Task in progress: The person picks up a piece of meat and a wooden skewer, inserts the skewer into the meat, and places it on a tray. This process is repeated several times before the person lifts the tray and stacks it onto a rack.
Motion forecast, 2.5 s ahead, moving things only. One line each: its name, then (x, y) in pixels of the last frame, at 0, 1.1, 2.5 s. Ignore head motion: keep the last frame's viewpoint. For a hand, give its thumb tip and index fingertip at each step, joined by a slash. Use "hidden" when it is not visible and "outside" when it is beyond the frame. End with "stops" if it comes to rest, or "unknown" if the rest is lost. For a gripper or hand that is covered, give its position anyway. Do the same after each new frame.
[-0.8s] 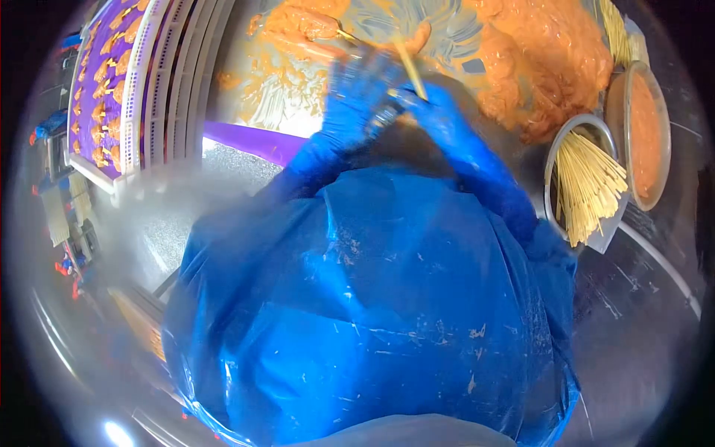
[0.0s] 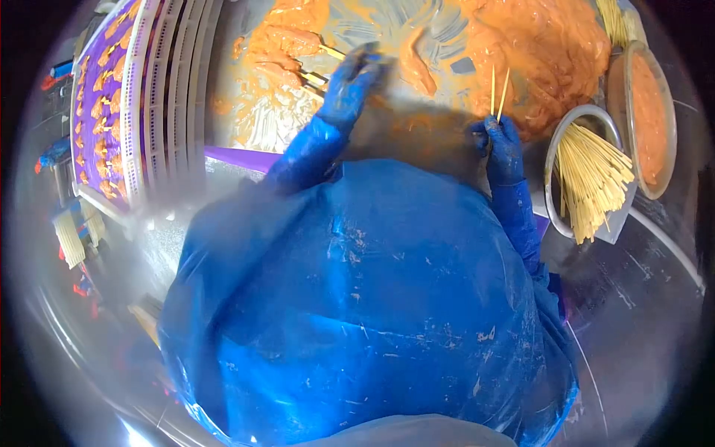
marinated meat strip: (414, 64) (427, 78) (416, 79)
wooden skewer: (493, 92) (457, 115) (447, 106)
wooden skewer: (504, 94) (477, 117) (464, 99)
left hand: (380, 66)/(382, 50) (427, 94)/(438, 85) (412, 90)/(421, 76)
right hand: (488, 119)/(482, 119) (476, 141)/(477, 133) (464, 122)/(463, 117)

